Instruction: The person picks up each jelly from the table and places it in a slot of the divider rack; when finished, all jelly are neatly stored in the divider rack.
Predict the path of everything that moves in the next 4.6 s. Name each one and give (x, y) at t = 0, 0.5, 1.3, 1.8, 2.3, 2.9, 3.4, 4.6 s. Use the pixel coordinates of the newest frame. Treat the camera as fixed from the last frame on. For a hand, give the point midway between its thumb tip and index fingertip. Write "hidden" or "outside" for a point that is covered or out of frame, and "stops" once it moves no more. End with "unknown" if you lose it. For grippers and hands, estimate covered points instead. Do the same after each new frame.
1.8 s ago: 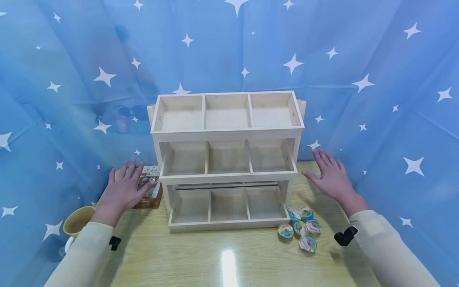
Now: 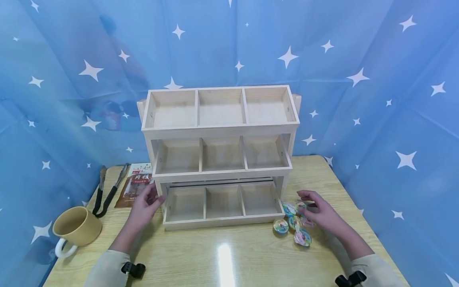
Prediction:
yellow jelly cup: (301, 207) (301, 207) (303, 203) (298, 199) (269, 202) (237, 204) (217, 205) (178, 207)
right hand: (305, 201) (303, 207) (305, 201) (299, 199) (270, 203) (239, 206) (218, 207) (179, 210)

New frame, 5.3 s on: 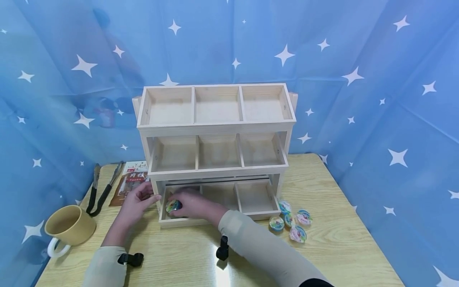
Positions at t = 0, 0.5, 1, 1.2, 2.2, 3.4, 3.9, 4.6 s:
yellow jelly cup: (276, 224) (276, 224) (276, 224) (276, 224) (276, 224) (275, 225) (262, 214) (227, 205)
right hand: (174, 209) (174, 208) (206, 212) (221, 216) (280, 226) (276, 225) (265, 216) (230, 207)

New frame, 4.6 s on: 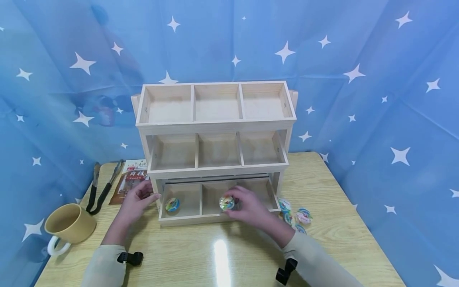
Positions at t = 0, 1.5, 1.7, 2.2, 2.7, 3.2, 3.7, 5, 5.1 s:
yellow jelly cup: (227, 203) (188, 203) stops
right hand: (229, 206) (191, 205) (190, 205) (191, 205) (190, 204) (218, 210) (268, 219) (299, 237) (299, 238)

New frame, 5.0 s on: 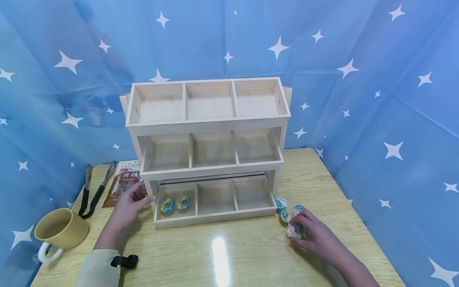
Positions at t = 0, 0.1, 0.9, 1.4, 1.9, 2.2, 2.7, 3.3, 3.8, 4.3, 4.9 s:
pink jelly cup: (295, 230) (295, 231) (269, 218) (239, 211) (212, 204) (207, 199) stops
right hand: (295, 234) (296, 235) (270, 220) (239, 213) (214, 206) (208, 202) (208, 204) (207, 204) (209, 202) (238, 207) (293, 206)

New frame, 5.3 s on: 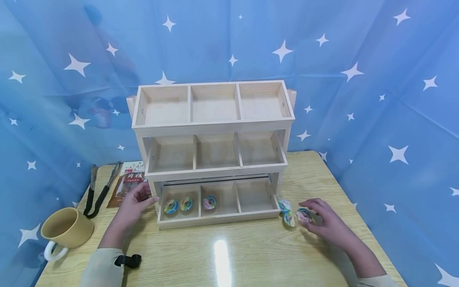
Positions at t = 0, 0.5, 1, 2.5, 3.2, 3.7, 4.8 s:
pink jelly cup: (303, 215) (307, 216) (295, 208) (224, 201) stops
right hand: (306, 215) (307, 216) (296, 209) (227, 203) (226, 204) (227, 204) (278, 208)

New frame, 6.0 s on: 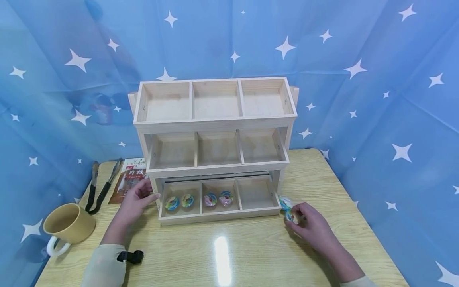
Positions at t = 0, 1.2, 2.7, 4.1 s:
pale jelly cup with blue lid: (292, 216) (265, 199) (247, 196) (246, 196)
right hand: (295, 219) (269, 203) (252, 199) (289, 206)

